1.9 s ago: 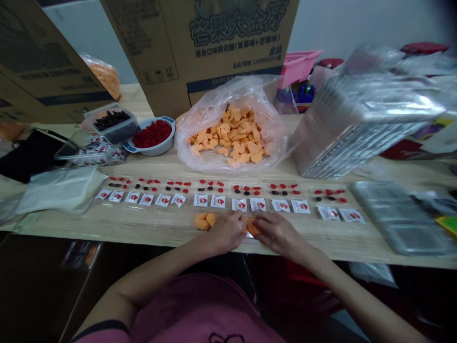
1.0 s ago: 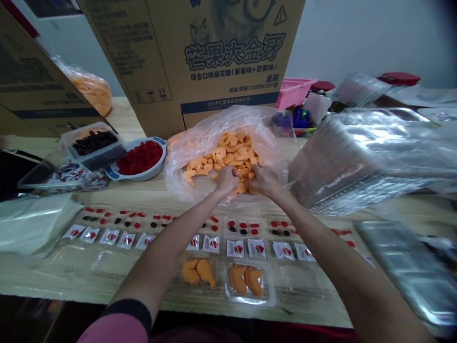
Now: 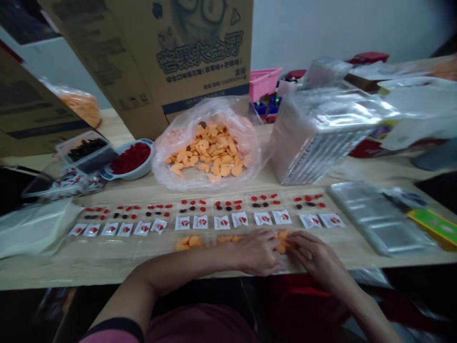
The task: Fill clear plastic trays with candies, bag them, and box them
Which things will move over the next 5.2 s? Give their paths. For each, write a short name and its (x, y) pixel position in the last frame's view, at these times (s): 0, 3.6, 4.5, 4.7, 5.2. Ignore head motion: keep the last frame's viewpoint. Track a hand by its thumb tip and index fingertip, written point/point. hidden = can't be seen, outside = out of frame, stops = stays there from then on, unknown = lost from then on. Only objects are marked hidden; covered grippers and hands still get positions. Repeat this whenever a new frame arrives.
bunch of orange mango-shaped candies: (283, 241) hidden hidden (217, 256) (217, 256)
bunch of orange mango-shaped candies: hidden (201, 163) (119, 241) (146, 242) (145, 251)
right hand: (290, 243)/(285, 242) (205, 168)/(208, 167) (174, 195)/(182, 188) (148, 240)/(150, 237) (148, 249)/(146, 250)

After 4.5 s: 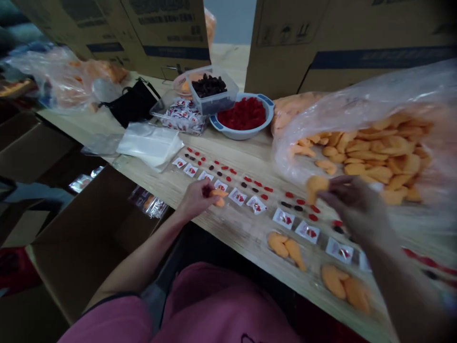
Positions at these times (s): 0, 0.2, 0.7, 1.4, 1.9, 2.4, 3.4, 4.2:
bunch of orange mango-shaped candies: (219, 197) (244, 214) (235, 219) hidden hidden (241, 219) stops
bunch of orange mango-shaped candies: hidden hidden hidden (332, 161) (331, 163) (316, 171) (200, 196) (208, 198)
left hand: (219, 198)/(216, 193) (232, 211)/(232, 210) (229, 219)/(233, 218) (310, 163)/(307, 167) (322, 168)/(326, 166) (314, 174)/(303, 167) (193, 196)/(198, 191) (213, 195)/(217, 194)
right hand: (315, 189)/(325, 185) (257, 219)/(256, 215) (245, 222)/(240, 221) (340, 169)/(339, 170) (336, 150)/(328, 148) (330, 154)/(334, 155) (205, 193)/(207, 192) (252, 182)/(249, 182)

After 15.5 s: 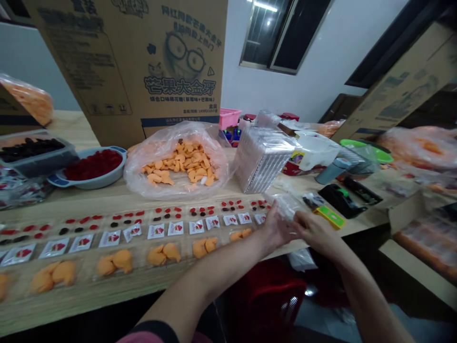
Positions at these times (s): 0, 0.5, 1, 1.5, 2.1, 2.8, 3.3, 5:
stack of clear plastic tray lids: (287, 211) (208, 217) (150, 223) (144, 255) (151, 252) (151, 256) (162, 247) (164, 254)
clear plastic tray lid: hidden hidden hidden hidden hidden hidden (234, 236) (270, 221)
left hand: (275, 200)/(298, 207) (185, 208)/(220, 203) (128, 225)/(170, 221) (141, 237)/(154, 241) (148, 237)/(158, 243) (153, 245)/(160, 246) (156, 241)/(164, 233) (152, 244)/(160, 229)
right hand: (292, 222)/(297, 229) (215, 244)/(211, 253) (138, 262)/(142, 273) (128, 256)/(138, 251) (139, 254)/(146, 253) (148, 249)/(151, 258) (237, 225)/(242, 227) (261, 213)/(268, 204)

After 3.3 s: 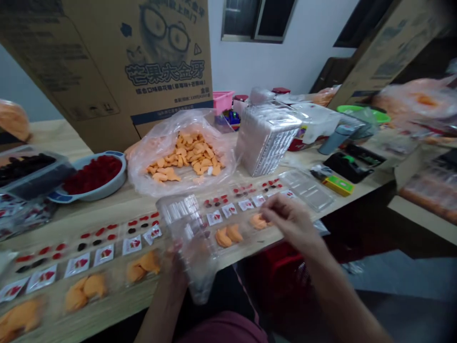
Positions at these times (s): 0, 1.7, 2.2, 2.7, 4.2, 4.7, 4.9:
stack of clear plastic tray lids: (189, 245) (191, 252) hidden hidden (173, 267) (181, 253) (179, 252)
clear plastic tray lid: (263, 221) (285, 199) stops
clear plastic tray lid: hidden hidden hidden hidden hidden (220, 249) (254, 212)
right hand: (261, 210)/(265, 210) (274, 193)/(278, 183) (265, 197)/(273, 187) (265, 193)/(263, 183) (164, 265)/(171, 269) (213, 235)/(222, 236) (259, 200)/(262, 195)

